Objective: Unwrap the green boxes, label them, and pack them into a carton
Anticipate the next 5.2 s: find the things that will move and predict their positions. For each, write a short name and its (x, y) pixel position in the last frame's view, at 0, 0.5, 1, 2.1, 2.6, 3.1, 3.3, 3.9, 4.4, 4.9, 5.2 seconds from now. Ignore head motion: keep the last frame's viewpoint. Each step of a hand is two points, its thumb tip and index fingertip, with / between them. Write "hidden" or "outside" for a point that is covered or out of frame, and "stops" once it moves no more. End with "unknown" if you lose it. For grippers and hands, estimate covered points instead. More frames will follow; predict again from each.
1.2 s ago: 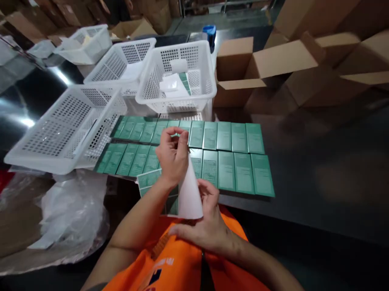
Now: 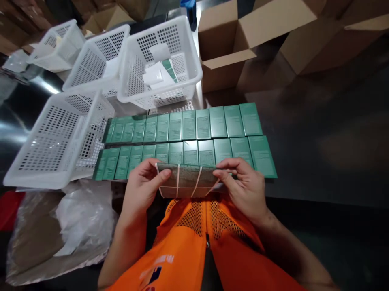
white backing sheet with green labels: (187, 180) (157, 198) (199, 218) (202, 220) (199, 181) (199, 181) (178, 188) (204, 174) (207, 174) (203, 175) (207, 163)
green label sticker: (207, 180) (279, 204) (229, 160) stops
green label sticker: hidden hidden hidden hidden hidden hidden (242, 157) (221, 121) (219, 125) stops
left hand: (171, 169)/(165, 170) (163, 146)/(162, 158) (223, 171)/(218, 170) (218, 172)/(215, 179) (179, 140)/(177, 160) (176, 130)/(175, 148) (176, 119)/(187, 128) (216, 129)/(211, 137) (215, 131)/(210, 138) (215, 132)/(207, 136) (186, 115)/(188, 119)
right hand: (214, 167)/(215, 165) (285, 191)/(279, 194) (232, 151)/(232, 148) (225, 149)/(227, 152) (207, 186)/(209, 170) (218, 209)/(216, 221) (253, 165)/(256, 165) (224, 108)/(225, 110) (222, 112)/(222, 115) (222, 114)/(228, 101) (216, 142)/(216, 129)

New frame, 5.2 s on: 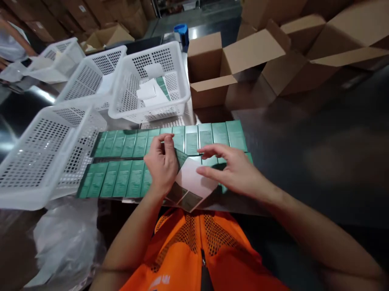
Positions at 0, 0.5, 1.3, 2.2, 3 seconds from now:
white backing sheet with green labels: (190, 183) (186, 189) (161, 223) (205, 252) (203, 253)
green label sticker: hidden hidden (250, 181) (227, 179) (229, 180)
left hand: (169, 136)/(173, 138) (182, 147)/(183, 148) (190, 157)/(191, 159) (229, 189)/(222, 202) (223, 181)/(214, 194)
right hand: (198, 162)/(199, 148) (198, 170)/(195, 162) (268, 182)/(271, 177) (227, 163)/(229, 164) (232, 165)/(234, 145)

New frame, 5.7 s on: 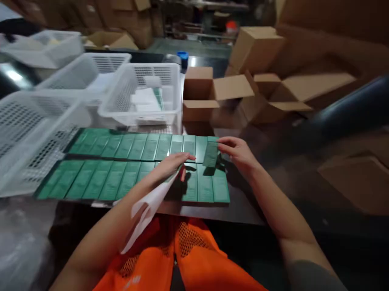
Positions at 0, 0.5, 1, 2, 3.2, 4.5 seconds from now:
white backing sheet with green labels: (149, 209) (166, 208) (171, 203) (174, 202) (164, 188) (194, 203)
green label sticker: hidden hidden hidden hidden (222, 142) (213, 155)
left hand: (193, 153)/(197, 161) (202, 161)/(198, 165) (200, 158)/(194, 164) (197, 155)/(192, 163) (190, 133)/(192, 145) (213, 160)/(209, 165)
right hand: (217, 142)/(218, 143) (214, 145)/(212, 142) (208, 143)/(206, 141) (211, 144)/(212, 135) (238, 137)/(234, 137) (218, 147)/(217, 146)

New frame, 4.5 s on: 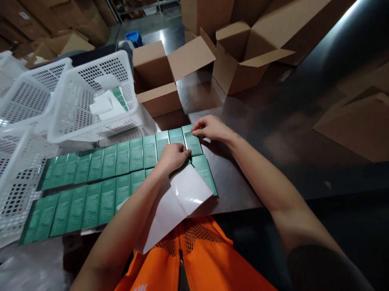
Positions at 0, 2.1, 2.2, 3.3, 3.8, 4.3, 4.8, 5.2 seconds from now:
white backing sheet with green labels: (176, 204) (78, 103) (67, 96) outside outside outside outside outside
left hand: (190, 150)/(185, 158) (39, 92)/(47, 94) (31, 98)/(31, 98) outside unknown

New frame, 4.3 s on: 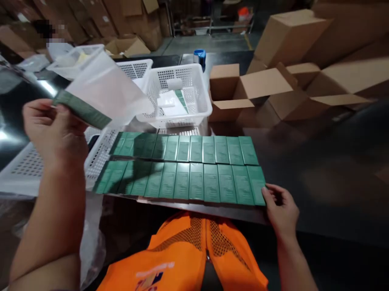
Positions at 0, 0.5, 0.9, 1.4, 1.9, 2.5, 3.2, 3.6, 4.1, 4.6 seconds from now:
white backing sheet with green labels: (93, 91) (105, 102) (103, 101) (109, 105) (118, 108) (150, 149) (171, 180) (175, 173) (187, 168) (185, 163)
right hand: (262, 187)/(265, 185) (262, 187)/(266, 184) (262, 187)/(265, 184) (262, 187)/(265, 185) (262, 187)/(267, 185) (260, 186)/(266, 185) (259, 187)/(266, 185) (260, 187)/(266, 184) (187, 226)/(182, 205) (192, 228)/(186, 205)

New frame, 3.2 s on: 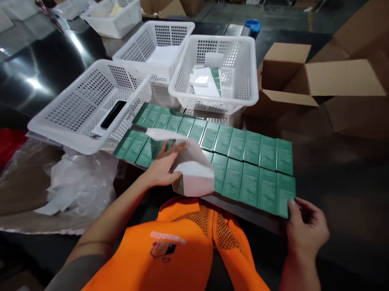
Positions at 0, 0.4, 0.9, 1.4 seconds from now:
white backing sheet with green labels: (191, 166) (197, 159) (211, 157) (210, 152)
left hand: (180, 171)/(185, 155) (190, 167)/(193, 140) (205, 174)/(209, 144) (204, 160)/(207, 142)
right hand: (289, 200)/(295, 200) (290, 200)/(297, 199) (200, 214)/(198, 192) (203, 216)/(202, 194)

